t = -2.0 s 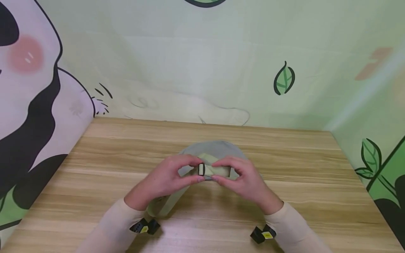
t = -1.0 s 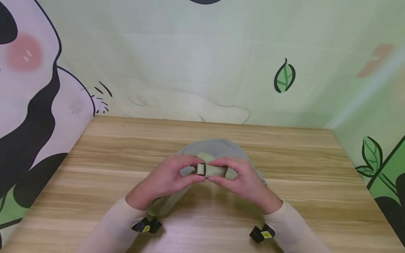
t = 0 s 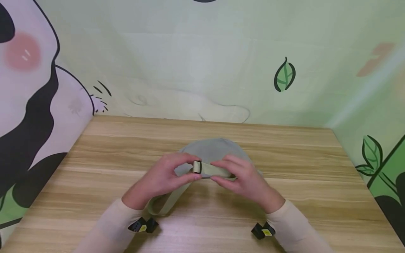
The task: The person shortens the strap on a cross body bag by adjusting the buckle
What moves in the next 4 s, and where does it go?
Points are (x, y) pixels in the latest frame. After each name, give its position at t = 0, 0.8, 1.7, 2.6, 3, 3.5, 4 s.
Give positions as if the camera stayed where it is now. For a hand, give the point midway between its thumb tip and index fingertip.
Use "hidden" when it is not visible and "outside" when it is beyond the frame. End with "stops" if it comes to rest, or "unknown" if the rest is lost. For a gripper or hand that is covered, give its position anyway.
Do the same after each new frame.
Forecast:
right hand: (209, 168) (207, 167) (205, 170) (213, 168) (208, 169) (205, 171) (202, 172)

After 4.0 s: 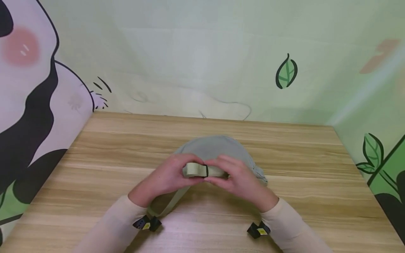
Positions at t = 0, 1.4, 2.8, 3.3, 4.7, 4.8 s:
left hand: (202, 170) (187, 167) (172, 164) (202, 169) (205, 167) (205, 168)
right hand: (202, 170) (215, 168) (220, 168) (209, 168) stops

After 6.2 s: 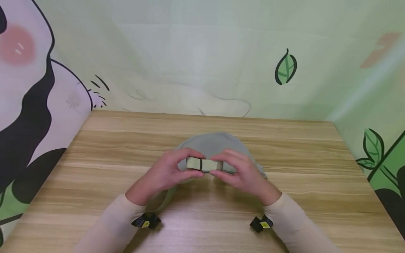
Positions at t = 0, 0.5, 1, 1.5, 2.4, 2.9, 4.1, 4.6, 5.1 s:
left hand: (201, 165) (198, 164) (201, 165) (202, 165) (202, 166) (206, 170) (188, 164) (181, 164) (174, 163)
right hand: (206, 165) (208, 163) (207, 163) (203, 163) (202, 166) (206, 163) (215, 164) (219, 163) (221, 163)

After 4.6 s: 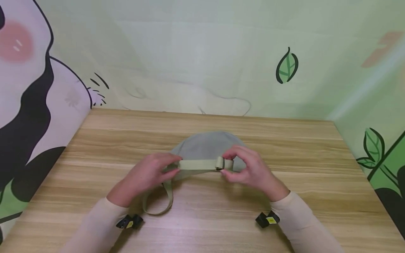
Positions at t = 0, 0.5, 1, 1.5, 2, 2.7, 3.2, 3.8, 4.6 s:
left hand: (181, 163) (174, 162) (196, 164) (199, 166) stops
right hand: (219, 162) (222, 162) (213, 163) (208, 165) (208, 166) (203, 167) (209, 167) (202, 167) (200, 168)

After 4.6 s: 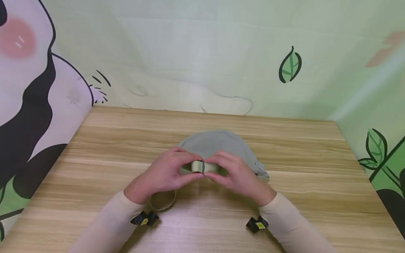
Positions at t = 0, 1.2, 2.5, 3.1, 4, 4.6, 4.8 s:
gray crossbody bag with green strap: (212, 149) (212, 150) (208, 151) (205, 149) stops
right hand: (202, 167) (206, 166) (212, 168) (210, 166) (207, 166) stops

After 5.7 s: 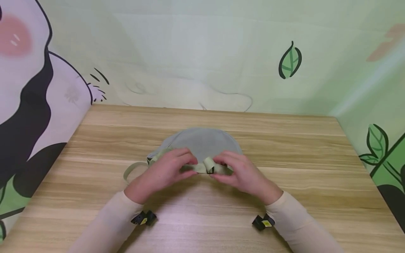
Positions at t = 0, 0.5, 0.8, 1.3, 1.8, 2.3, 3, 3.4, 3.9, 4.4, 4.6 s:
left hand: (195, 167) (187, 164) (180, 162) (170, 161) (198, 162) (202, 164) (204, 164) (205, 164) (208, 166) (204, 165) (203, 165)
right hand: (209, 167) (214, 165) (217, 164) (220, 163) (213, 164) (215, 165) (216, 164) (216, 163) (212, 166) (217, 167) (218, 167)

